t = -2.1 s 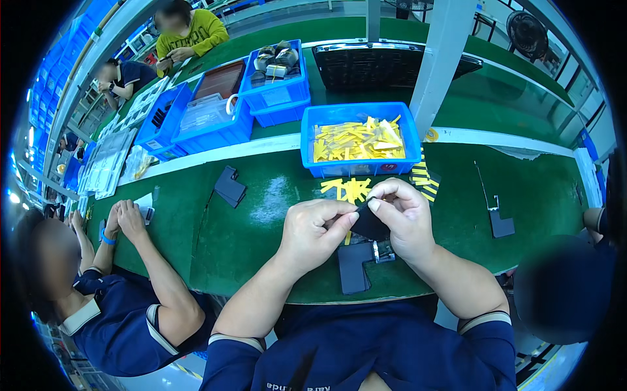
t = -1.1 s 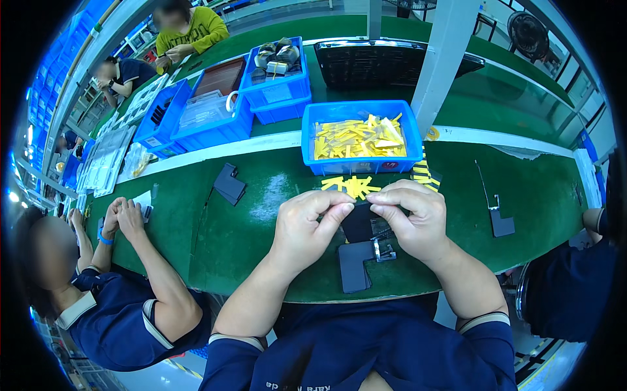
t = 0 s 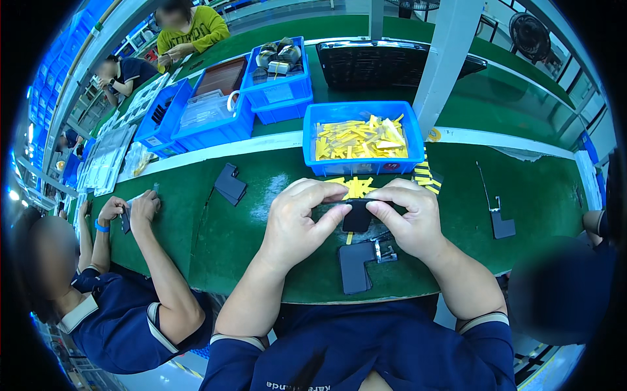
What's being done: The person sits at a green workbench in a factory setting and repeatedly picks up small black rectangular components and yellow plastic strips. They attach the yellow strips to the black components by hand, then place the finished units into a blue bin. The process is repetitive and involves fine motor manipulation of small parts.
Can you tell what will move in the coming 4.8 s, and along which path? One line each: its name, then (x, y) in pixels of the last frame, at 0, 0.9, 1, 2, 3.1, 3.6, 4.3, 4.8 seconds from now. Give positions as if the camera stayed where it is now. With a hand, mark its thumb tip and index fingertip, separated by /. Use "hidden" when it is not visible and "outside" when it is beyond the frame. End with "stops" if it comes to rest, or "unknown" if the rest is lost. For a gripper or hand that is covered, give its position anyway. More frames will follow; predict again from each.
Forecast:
black L-shaped component with cable: (357, 217) (242, 172) (234, 172) (229, 184) stops
black L-shaped component with cable: (502, 227) (502, 227) (502, 227) (494, 212) (371, 249) (357, 255) (352, 260) (352, 260)
sheet of yellow and black adhesive strips: (422, 174) (422, 174) (422, 174) (422, 174) (422, 174) (420, 173) (374, 169) (383, 179)
left hand: (344, 205)/(342, 194) (230, 165)/(233, 160) (217, 163)/(220, 157) (285, 196)/(281, 178) (362, 236)/(365, 225) (351, 249)/(347, 232) (354, 197)/(352, 173) (357, 201)/(355, 181)
right hand: (372, 207)/(372, 199) (365, 209)/(363, 187) (364, 210)/(363, 189) (483, 207)/(494, 186) (396, 257)/(402, 257) (419, 170)/(435, 174) (363, 178)/(372, 187) (369, 183)/(370, 188)

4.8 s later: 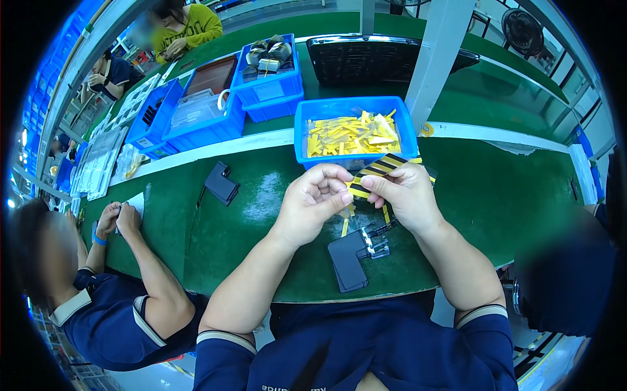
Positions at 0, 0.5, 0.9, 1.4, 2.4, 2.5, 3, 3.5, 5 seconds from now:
black L-shaped component with cable: (346, 258) (346, 258) (349, 241) (354, 228) (352, 228) (353, 228) (354, 227) (353, 227) (347, 214)
sheet of yellow and black adhesive strips: (376, 174) (401, 156) (385, 179) (375, 189) (377, 191) (377, 190) (376, 191) (379, 208) (378, 213)
left hand: (351, 197)/(348, 177) (358, 233)/(346, 206) (359, 231)/(355, 208) (352, 208)/(351, 195) (350, 207)/(352, 192) (351, 208)/(352, 192) (349, 208)/(350, 193) (351, 208)/(349, 192) (348, 211)/(345, 179)
right hand: (363, 179)/(364, 184) (379, 166)/(378, 163) (372, 190)/(372, 179) (365, 198)/(367, 188) (364, 194)/(366, 188) (366, 194)/(366, 187) (364, 194)/(366, 186) (360, 198)/(361, 186) (356, 215)/(361, 203)

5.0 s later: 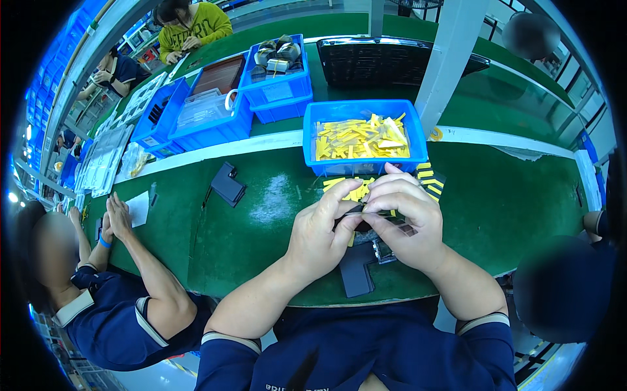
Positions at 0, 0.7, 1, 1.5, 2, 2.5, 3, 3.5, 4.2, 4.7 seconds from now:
black L-shaped component with cable: (357, 220) (362, 220) (364, 218) (355, 214) (361, 217) (362, 218) (366, 225) (363, 235) (278, 194) (272, 191)
sheet of yellow and black adhesive strips: (387, 219) (389, 195) (387, 198) (393, 172) (399, 160) (388, 168) (388, 169) (382, 170) (389, 167) (386, 182)
left hand: (356, 217)/(355, 184) (348, 205)/(345, 188) (353, 209)/(346, 189) (342, 196)/(338, 181) (349, 205)/(345, 190) (349, 203)/(345, 188) (353, 205)/(352, 192) (353, 207)/(355, 191) (267, 168)/(257, 154) (355, 204)/(355, 191)
right hand: (364, 221)/(370, 209) (379, 199)/(383, 191) (377, 197)/(384, 192) (394, 183)/(393, 160) (387, 185)/(387, 170) (384, 187)/(382, 182) (381, 193)/(384, 192) (380, 204)/(372, 192) (384, 187)/(378, 162) (377, 190)/(399, 136)

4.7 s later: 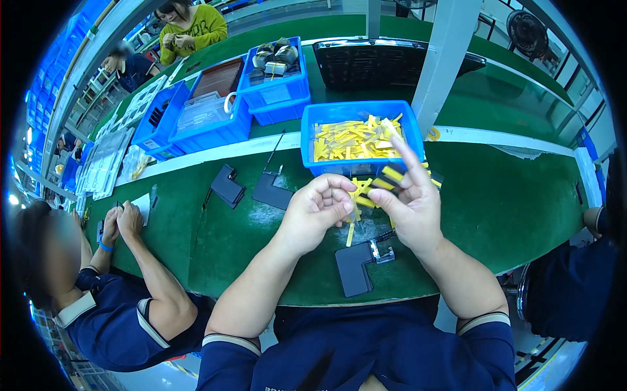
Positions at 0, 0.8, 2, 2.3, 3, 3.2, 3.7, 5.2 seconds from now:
black L-shaped component with cable: (353, 268) (358, 239) (363, 239) (362, 240) (356, 227) (365, 229) (356, 220) (361, 219)
sheet of yellow and black adhesive strips: (383, 183) (383, 202) (382, 201) (382, 203) (373, 209) (395, 186) (374, 222) (386, 200)
left hand: (352, 205)/(352, 191) (357, 219)/(360, 211) (358, 219)/(360, 207) (357, 216)/(355, 207) (355, 211)/(348, 198) (360, 216)/(355, 201) (358, 217)/(352, 191) (353, 212)/(349, 195)
right hand: (373, 190)/(395, 136) (371, 206)/(372, 196) (369, 204)/(369, 196) (367, 206)/(368, 197) (373, 208)/(372, 198) (388, 191)/(392, 186) (363, 225)/(366, 216) (372, 200)/(380, 195)

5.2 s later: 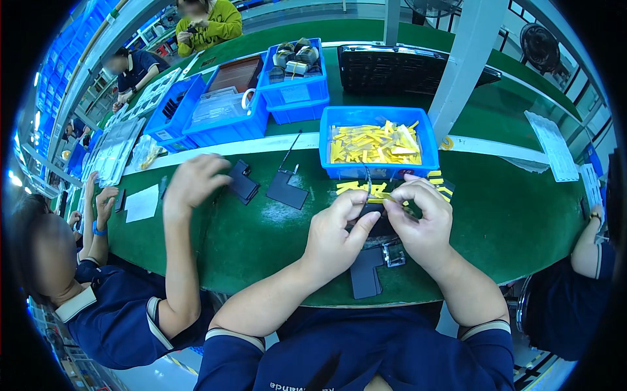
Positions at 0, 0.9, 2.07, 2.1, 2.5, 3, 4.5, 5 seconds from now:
black L-shaped component with cable: (379, 222) (375, 225) (374, 237) (374, 237) (376, 235) (289, 175) (289, 189) (289, 189)
black L-shaped component with cable: (365, 272) (365, 272) (365, 272) (365, 272) (365, 272) (365, 272) (374, 252) (380, 233)
sheet of yellow and black adhesive strips: (402, 204) (409, 175) (393, 184) (391, 182) (399, 179) (402, 178) (399, 201) (397, 196)
left hand: (368, 215)/(364, 197) (365, 209)/(365, 199) (365, 210)/(370, 203) (363, 209)/(368, 201) (366, 207)/(372, 202) (286, 170)/(274, 158) (379, 235)/(375, 226) (369, 214)/(371, 203)
right hand: (388, 204)/(396, 199) (398, 196)/(400, 182) (392, 204)/(388, 194) (392, 203)/(386, 192) (390, 205)/(386, 191) (396, 192)/(399, 156) (394, 209)/(394, 201) (389, 206)/(393, 193)

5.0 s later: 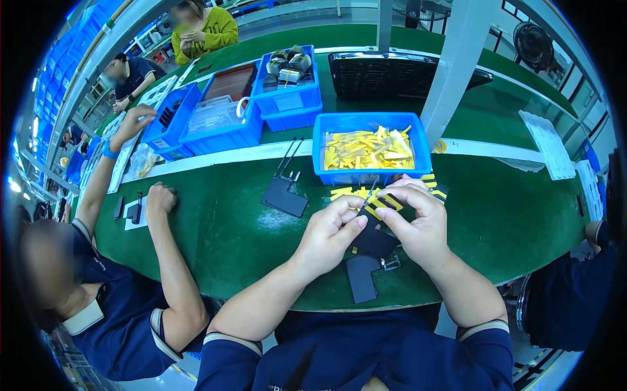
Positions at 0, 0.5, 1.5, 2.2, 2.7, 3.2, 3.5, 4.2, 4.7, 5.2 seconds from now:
black L-shaped component with cable: (373, 238) (374, 242) (365, 239) (362, 228) (368, 231) (367, 227) (367, 228) (367, 230) (360, 221) (370, 227)
sheet of yellow and black adhesive strips: (390, 200) (388, 205) (384, 204) (380, 224) (381, 224) (395, 198) (395, 200) (395, 201) (396, 207) (403, 180)
left hand: (363, 219)/(365, 208) (364, 224)/(366, 208) (369, 217)/(366, 198) (358, 215)/(356, 200) (364, 228)/(365, 195) (351, 214)/(352, 195) (353, 213)/(353, 197) (354, 213)/(355, 198) (350, 210)/(347, 193) (356, 217)/(353, 199)
right hand: (382, 210)/(385, 197) (382, 211)/(383, 203) (389, 212)/(387, 201) (374, 224)/(377, 220) (371, 227)/(375, 221) (387, 205)/(390, 196) (386, 206)/(388, 198) (385, 208)/(386, 199) (381, 213)/(384, 200) (392, 196)/(391, 185)

